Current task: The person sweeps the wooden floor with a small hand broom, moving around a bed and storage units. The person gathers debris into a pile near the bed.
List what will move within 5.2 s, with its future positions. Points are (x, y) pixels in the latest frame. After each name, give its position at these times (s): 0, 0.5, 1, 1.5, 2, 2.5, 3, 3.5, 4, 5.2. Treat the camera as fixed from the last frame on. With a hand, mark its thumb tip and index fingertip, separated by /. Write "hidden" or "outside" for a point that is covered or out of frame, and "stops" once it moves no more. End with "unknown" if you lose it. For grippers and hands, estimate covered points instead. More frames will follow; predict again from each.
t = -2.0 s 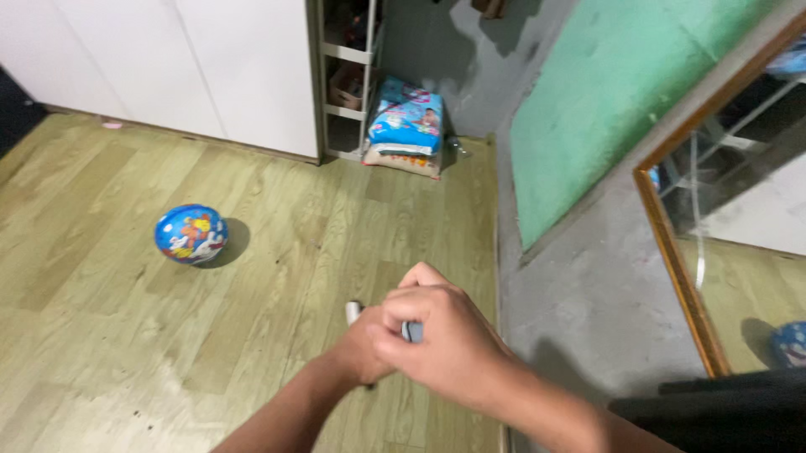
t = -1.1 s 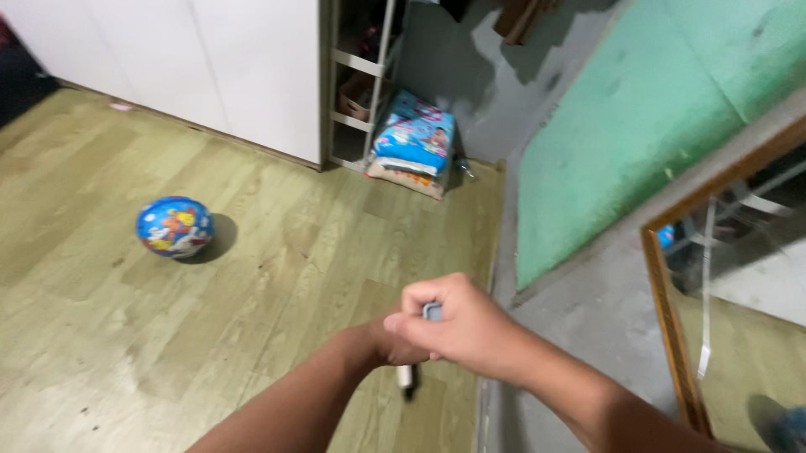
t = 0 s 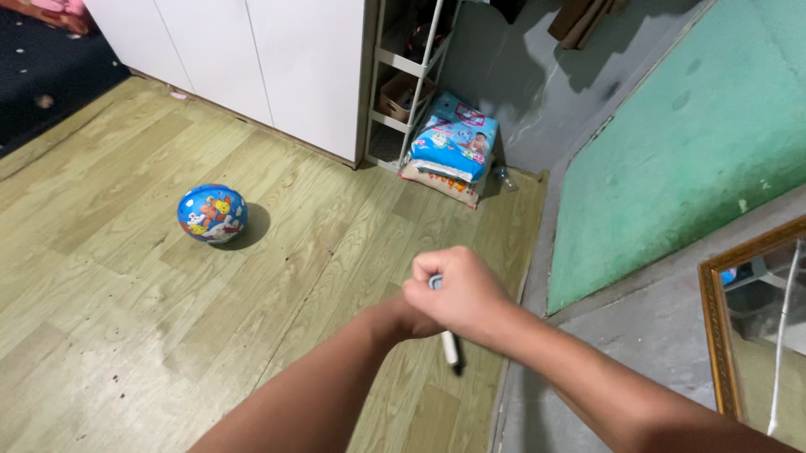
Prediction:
white long-handled broom: (446, 335) (361, 298) (488, 266) (343, 238) (477, 171) (427, 161) (474, 112) (395, 169) (414, 104) (327, 73)
left hand: (465, 319)/(474, 301) (436, 306)/(423, 303) (511, 290)/(523, 274) (415, 262)/(399, 261) (520, 186)/(519, 181) (483, 180)/(473, 177) (506, 126)/(502, 126) (444, 169)/(430, 175) (453, 114)/(449, 114) (375, 88)/(378, 78)
right hand: (407, 280)/(426, 290) (430, 270)/(442, 288) (471, 238)/(487, 253) (402, 217)/(410, 226) (499, 125)/(508, 136) (468, 128)/(480, 133) (501, 66)/(513, 74) (434, 125)/(452, 125) (437, 49)/(454, 50) (334, 67)/(345, 66)

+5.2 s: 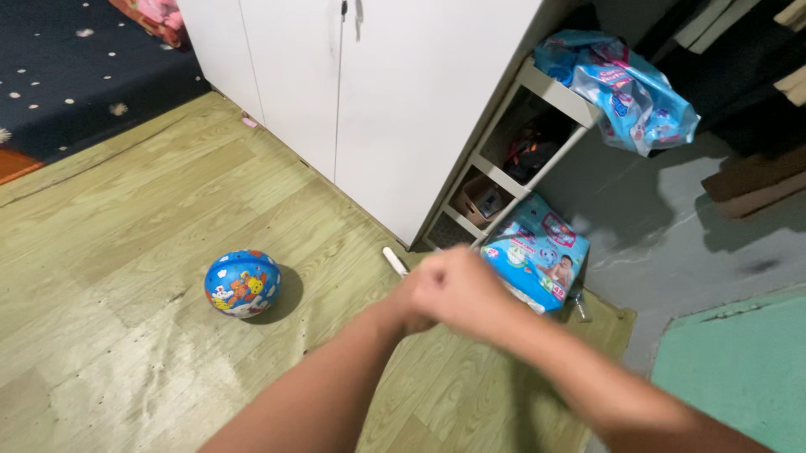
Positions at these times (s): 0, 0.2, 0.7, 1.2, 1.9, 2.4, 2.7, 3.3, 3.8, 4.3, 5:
white long-handled broom: (405, 272) (359, 312) (272, 379) (446, 309) (386, 324) (432, 295) (358, 354) (244, 222) (260, 121) (339, 36) (403, 146)
blue cartoon ball: (243, 284) (243, 284) (243, 284) (243, 284) (243, 284) (243, 284) (243, 284) (243, 284) (295, 269) (321, 278) (420, 292)
left hand: (472, 304)/(477, 282) (428, 320)/(426, 305) (366, 354)/(352, 347) (498, 313)/(495, 305) (451, 297)/(441, 296) (480, 286)/(486, 292) (395, 327)/(403, 329) (291, 236)/(276, 230) (365, 70)/(334, 106) (406, 70)/(375, 110) (454, 175)/(449, 185)
right hand: (420, 283)/(439, 290) (393, 309)/(422, 310) (360, 291)/(373, 307) (461, 271)/(489, 280) (469, 226)/(499, 238) (468, 267)/(500, 259) (379, 301)/(415, 289) (220, 164)/(250, 166) outside outside outside/(375, 19)

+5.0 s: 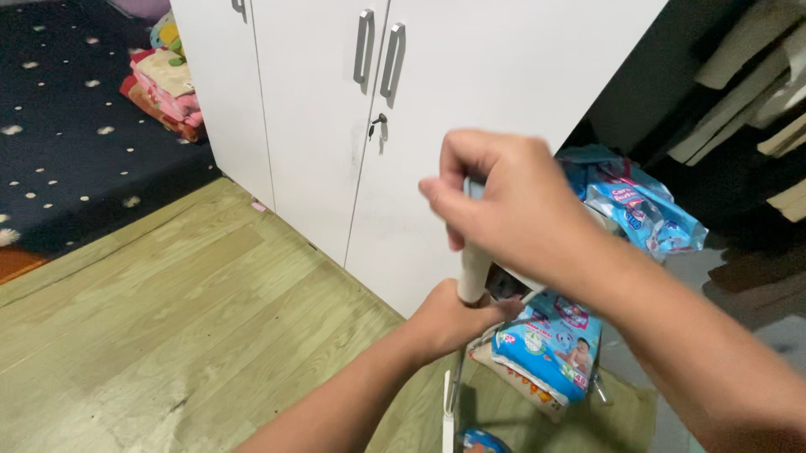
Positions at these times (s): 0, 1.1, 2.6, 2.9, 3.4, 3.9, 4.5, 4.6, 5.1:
white long-handled broom: (467, 299) (344, 343) (277, 319) (195, 353) (330, 200) (223, 269) (264, 172) (247, 166) (120, 212)
left hand: (509, 311)/(499, 312) (414, 351)/(414, 340) (349, 316)/(343, 318) (276, 336)/(275, 336) (374, 179)/(377, 179) (295, 261)/(293, 253) (317, 158)/(311, 152) (298, 161)/(296, 159) (193, 210)/(201, 214)
right hand: (426, 194)/(456, 211) (345, 314)/(374, 320) (297, 284)/(325, 284) (242, 292)/(265, 290) (328, 143)/(349, 142) (265, 200)/(287, 198) (256, 108)/(275, 109) (232, 133)/(250, 129) (147, 148)/(171, 152)

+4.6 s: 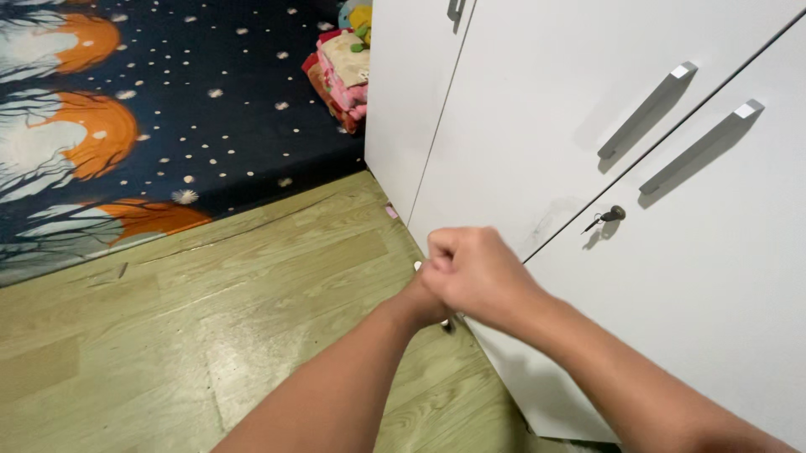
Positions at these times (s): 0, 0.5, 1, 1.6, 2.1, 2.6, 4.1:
white long-handled broom: (431, 289) (271, 302) (393, 244) (261, 278) (348, 233) (273, 257) (251, 195)
left hand: (493, 287)/(487, 273) (345, 298)/(351, 301) (472, 259)/(468, 251) (336, 285)/(340, 280) (439, 237)/(439, 233) (356, 260)/(367, 257) (312, 210)/(315, 211)
right hand: (434, 261)/(462, 267) (323, 246)/(350, 264) (426, 194)/(449, 217) (321, 223)/(347, 235) (400, 167)/(428, 182) (327, 196)/(353, 207) (295, 153)/(319, 154)

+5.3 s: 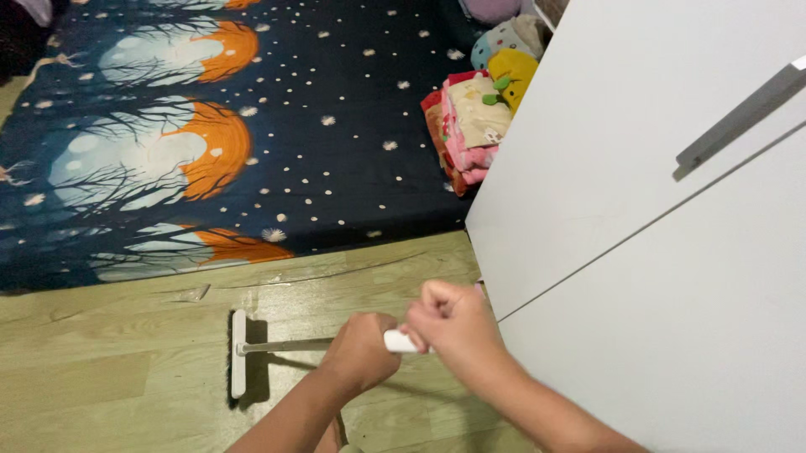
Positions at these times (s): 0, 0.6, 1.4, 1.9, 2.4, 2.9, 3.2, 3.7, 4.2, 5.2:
white long-handled broom: (327, 344) (400, 189) (363, 158) (328, 194) (289, 184) (400, 207) (332, 241) (443, 225) (340, 210) (115, 207)
left hand: (395, 349)/(401, 341) (468, 219)/(458, 218) (430, 178)/(425, 180) (397, 208)/(406, 203) (375, 194)/(375, 188) (456, 239)/(460, 226) (393, 253)/(409, 248) (505, 228)/(502, 213) (398, 220)/(400, 223) (208, 191)/(215, 191)
right hand: (410, 304)/(439, 321) (421, 171)/(443, 178) (387, 70)/(406, 76) (350, 145)/(369, 152) (332, 111)/(350, 116) (400, 189)/(425, 190) (375, 187)/(404, 189) (464, 153)/(493, 159) (350, 178)/(376, 175) (115, 127)/(138, 126)

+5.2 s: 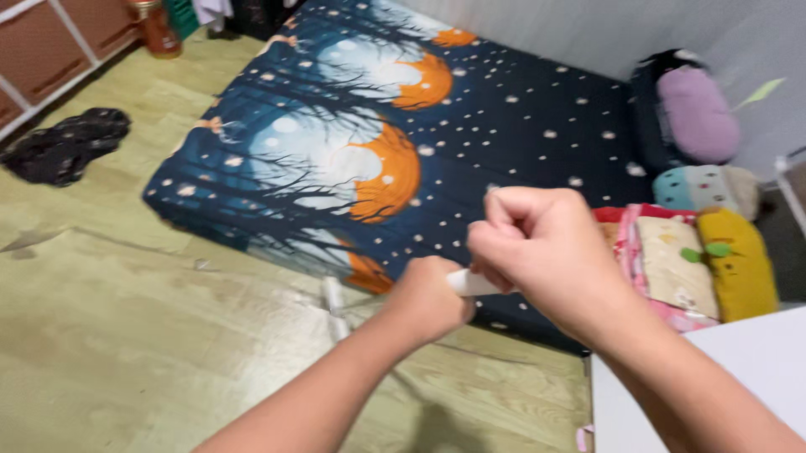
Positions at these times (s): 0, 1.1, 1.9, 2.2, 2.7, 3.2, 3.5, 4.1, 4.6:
white long-handled broom: (390, 296) (328, 291) (418, 397) outside outside outside outside outside outside
left hand: (464, 298)/(465, 296) (409, 292)/(403, 290) (475, 357)/(468, 361) outside outside outside outside outside outside
right hand: (471, 246)/(511, 266) (383, 301)/(398, 300) (520, 330)/(579, 355) outside outside outside outside unknown

